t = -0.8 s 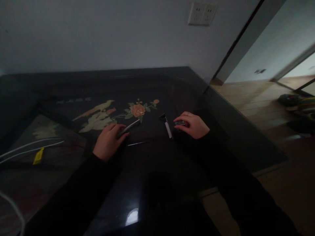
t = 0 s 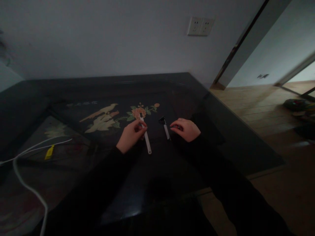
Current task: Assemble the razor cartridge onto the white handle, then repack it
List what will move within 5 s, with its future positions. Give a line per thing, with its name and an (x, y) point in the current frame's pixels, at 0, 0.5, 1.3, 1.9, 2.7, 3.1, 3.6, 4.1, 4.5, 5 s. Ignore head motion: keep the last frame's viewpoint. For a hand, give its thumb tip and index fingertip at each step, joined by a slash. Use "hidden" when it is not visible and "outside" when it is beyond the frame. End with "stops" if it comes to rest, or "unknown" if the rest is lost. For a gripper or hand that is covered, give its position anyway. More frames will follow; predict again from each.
small white-handled cleaning brush: (146, 134) (153, 134) (151, 134) stops
left hand: (147, 129)/(146, 127) (153, 128)/(154, 128) (154, 129)/(152, 129) (153, 129)/(153, 130) stops
right hand: (171, 128)/(171, 128) (166, 133)/(166, 132) (164, 136)/(165, 135) (165, 137)/(164, 136) (164, 136)/(163, 136) (164, 136)/(163, 136) (174, 131)/(176, 122) (174, 134)/(175, 125) stops

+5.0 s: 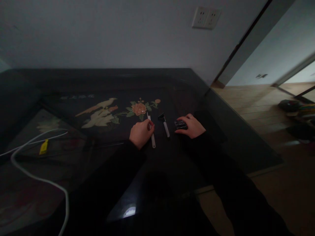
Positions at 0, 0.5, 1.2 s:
right hand: (176, 131)/(177, 121) (175, 131)/(177, 121) (176, 121)/(184, 122)

